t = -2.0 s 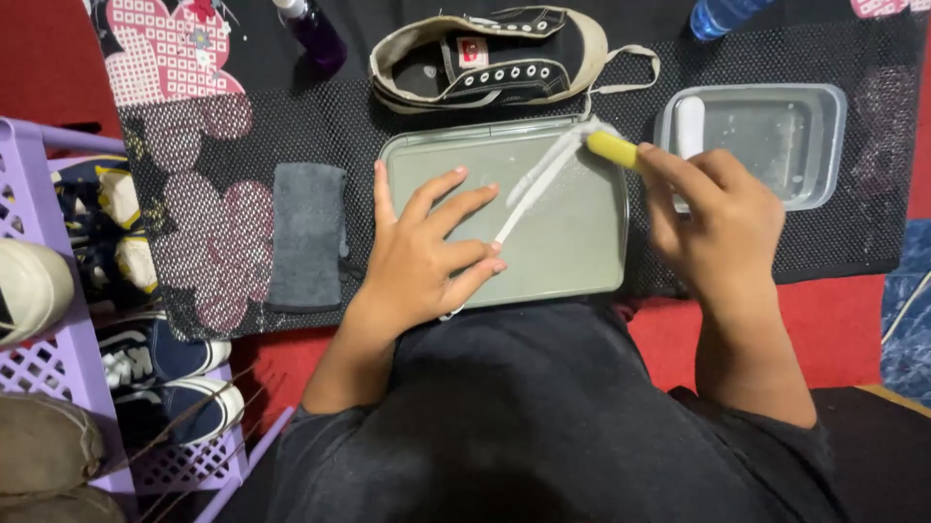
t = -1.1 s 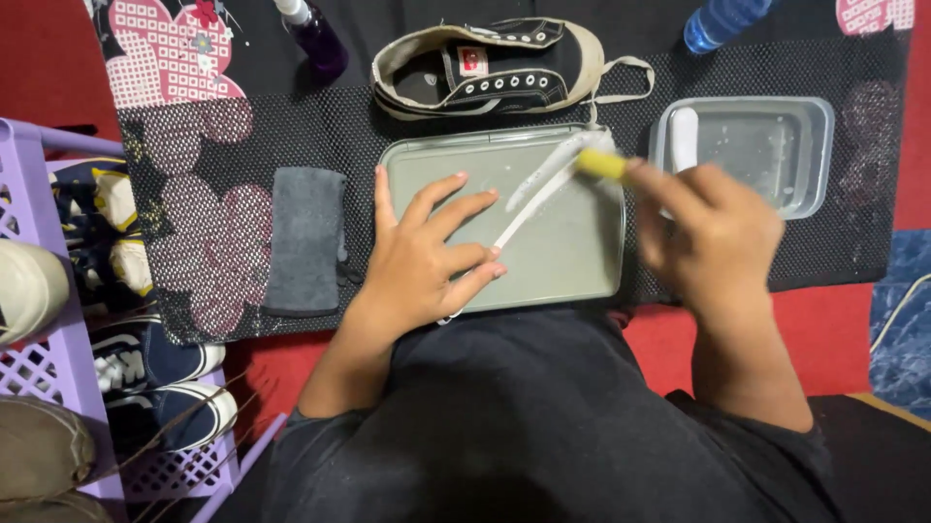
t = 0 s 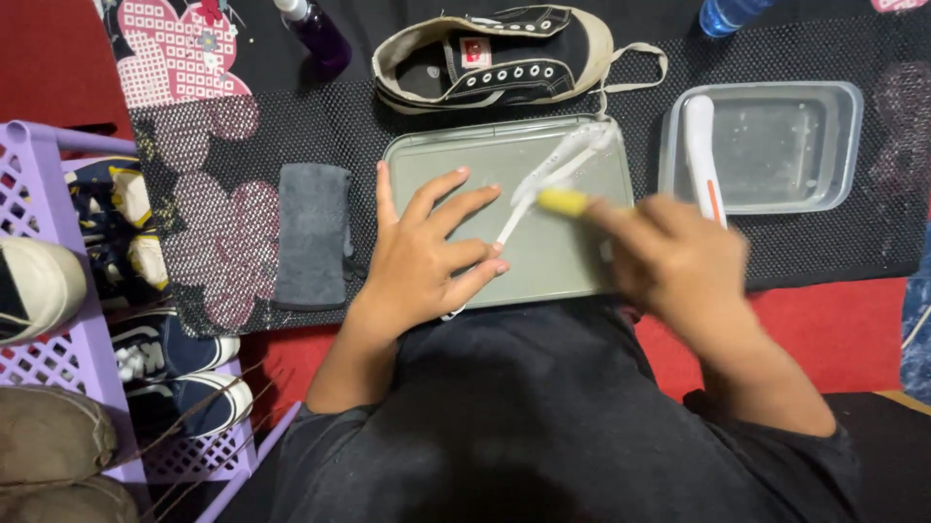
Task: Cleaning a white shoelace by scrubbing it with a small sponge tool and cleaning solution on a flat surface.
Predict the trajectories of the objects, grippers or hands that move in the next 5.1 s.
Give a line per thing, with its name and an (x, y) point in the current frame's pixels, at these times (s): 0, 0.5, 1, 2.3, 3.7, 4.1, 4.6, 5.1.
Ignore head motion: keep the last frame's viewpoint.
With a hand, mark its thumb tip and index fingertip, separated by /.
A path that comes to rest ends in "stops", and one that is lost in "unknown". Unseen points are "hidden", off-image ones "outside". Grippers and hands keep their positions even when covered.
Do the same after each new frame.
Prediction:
yellow-handled scrub brush: (576, 205) (620, 167) (612, 169) (620, 169) (620, 160) (589, 185) (586, 188) (581, 192)
right hand: (621, 233)/(594, 201) (671, 187)/(638, 165) (658, 195)/(635, 166) (665, 183)/(639, 170) (660, 170)/(639, 159) (620, 203)/(603, 178) (620, 204)/(598, 183) (612, 206)/(597, 192)

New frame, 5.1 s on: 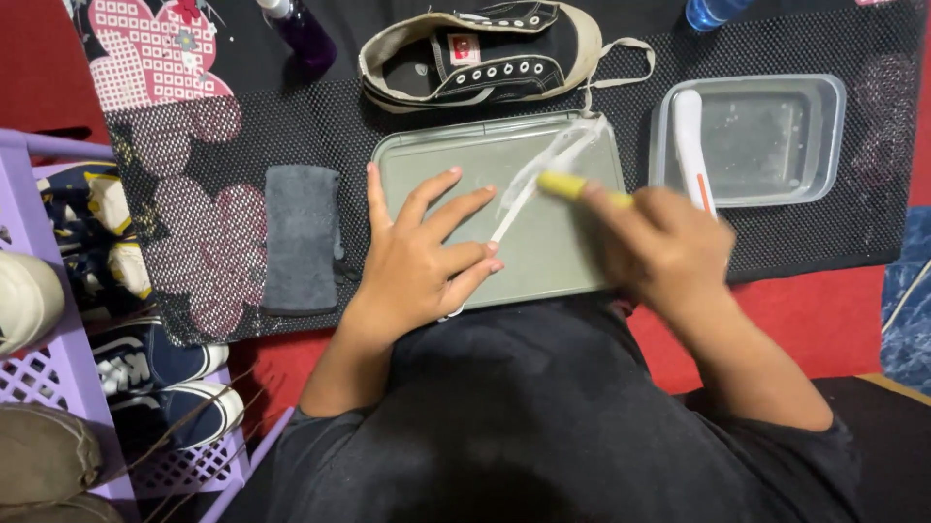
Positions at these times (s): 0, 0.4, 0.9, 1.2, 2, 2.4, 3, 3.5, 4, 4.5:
yellow-handled scrub brush: (576, 189) (566, 195) (552, 217) (659, 130) (628, 131) (618, 126) (615, 176) (613, 178) (611, 164) (611, 156)
left hand: (502, 262)/(490, 260) (503, 260)/(491, 260) (506, 265)/(488, 267) (505, 263)/(489, 265) (494, 247)/(475, 254) (488, 255)/(469, 250) (477, 247)/(475, 247) (461, 258)/(474, 254) (479, 256)/(501, 269) (469, 252)/(484, 257)
right hand: (607, 203)/(592, 189) (597, 211)/(584, 191) (582, 229)/(562, 214) (682, 147)/(677, 126) (643, 144)/(591, 111) (634, 135)/(598, 124) (620, 108)/(612, 117) (625, 111)/(615, 121) (625, 126)/(617, 121) (625, 121)/(609, 113)

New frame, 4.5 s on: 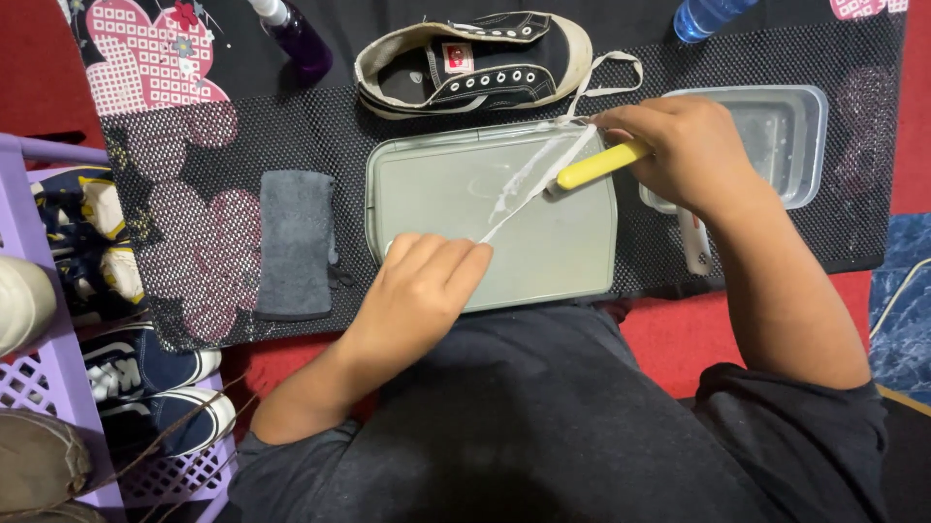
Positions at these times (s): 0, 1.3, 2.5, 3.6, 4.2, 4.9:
yellow-handled scrub brush: (602, 164) (562, 224) (606, 174) (541, 240) (585, 181) (533, 245)
left hand: (463, 257)/(477, 262) (503, 271)/(494, 248) (507, 284)/(489, 271) (495, 314)/(492, 280) (493, 318)/(481, 287) (490, 315)/(481, 283)
right hand: (615, 130)/(600, 123) (604, 250)/(584, 230) (643, 196)/(626, 182) (571, 255)/(556, 240) (610, 195)/(605, 182) (577, 251)/(546, 242)

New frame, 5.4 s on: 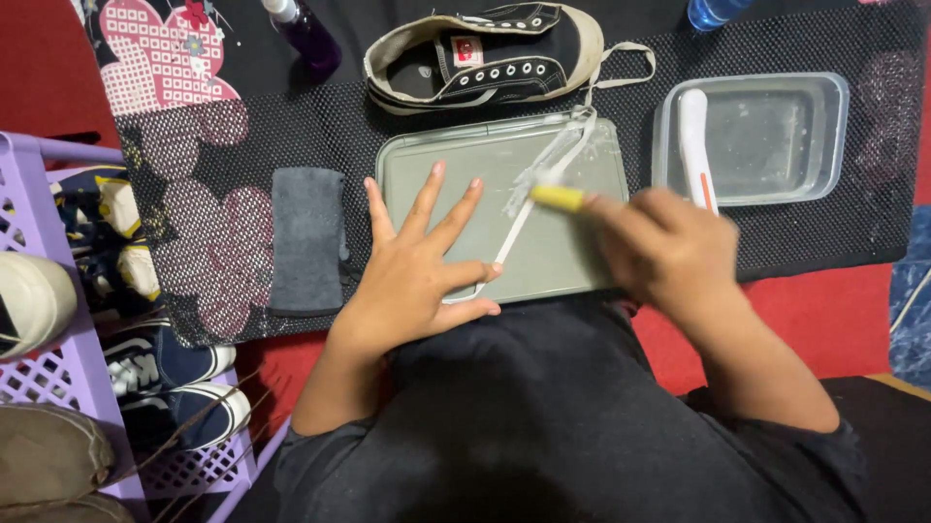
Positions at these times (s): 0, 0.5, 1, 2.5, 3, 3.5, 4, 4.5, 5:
yellow-handled scrub brush: (570, 200) (575, 196) (557, 223) (623, 160) (581, 204) (584, 196) (648, 143) (599, 181) (559, 217)
left hand: (502, 310)/(492, 279) (501, 312)/(489, 280) (501, 312)/(487, 282) (501, 314)/(481, 288) (502, 313)/(472, 291) stops
right hand: (596, 212)/(591, 197) (596, 213)/(595, 192) (580, 233)/(576, 224) (645, 173)/(645, 163) (622, 237)/(608, 203) (621, 220)/(608, 204) (681, 167)/(668, 153) (634, 213)/(621, 191) (594, 230)/(580, 221)

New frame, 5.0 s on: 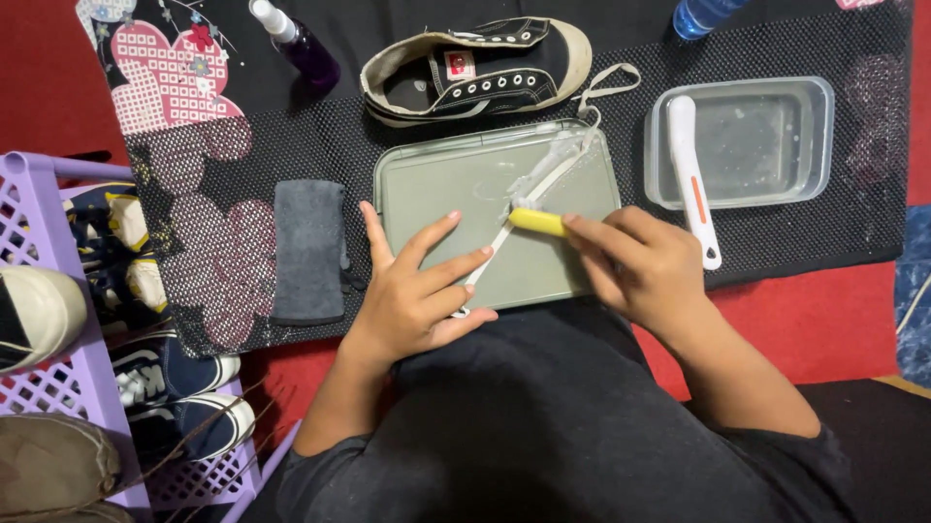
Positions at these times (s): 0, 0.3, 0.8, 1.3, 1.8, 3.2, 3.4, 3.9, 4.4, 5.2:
yellow-handled scrub brush: (553, 224) (594, 176) (557, 220) (563, 206) (588, 176) (598, 177) (586, 183) (595, 180) (599, 176) (583, 187)
white shoelace: (518, 211) (523, 208) (515, 218) (516, 211) (521, 210) (531, 209) stops
left hand: (499, 307)/(469, 296) (499, 308)/(467, 296) (502, 309)/(457, 305) (500, 310)/(455, 308) (497, 311)/(449, 313) (493, 313)/(468, 308) (499, 346)/(466, 303) (526, 266)/(520, 231) (524, 265)/(520, 240) (524, 268)/(513, 250)
right hand: (587, 236)/(573, 227) (630, 203)/(613, 187) (587, 229)/(576, 214) (585, 223)/(583, 203) (618, 201)/(610, 178) (634, 193)/(621, 181) (620, 194)/(610, 188) (626, 193)/(619, 183) (633, 195)/(622, 181) (616, 207)/(604, 191)

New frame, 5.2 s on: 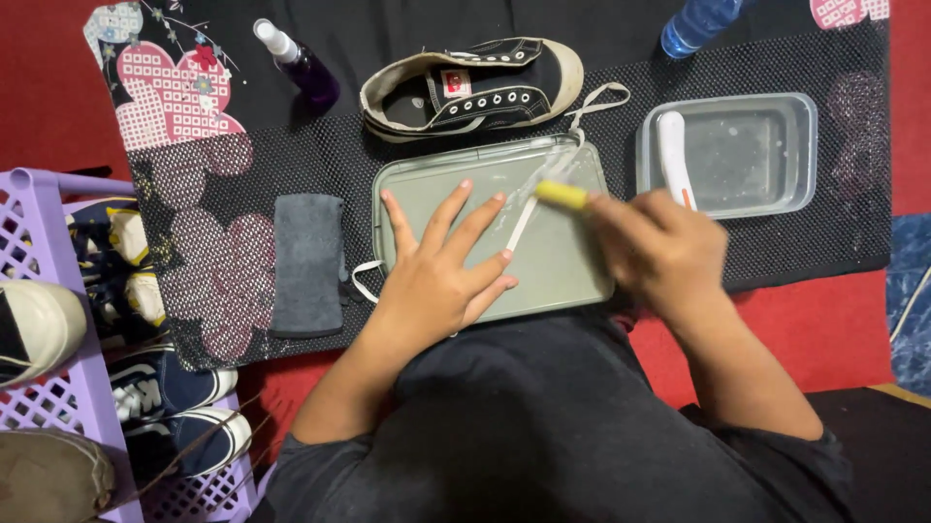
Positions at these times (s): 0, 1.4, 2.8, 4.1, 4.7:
yellow-handled scrub brush: (575, 198) (595, 182) (596, 188) (568, 213) (594, 180)
right hand: (607, 218)/(595, 202) (632, 210)/(613, 191) (628, 212)/(616, 196) (607, 239)/(588, 220) (625, 202)/(614, 184)

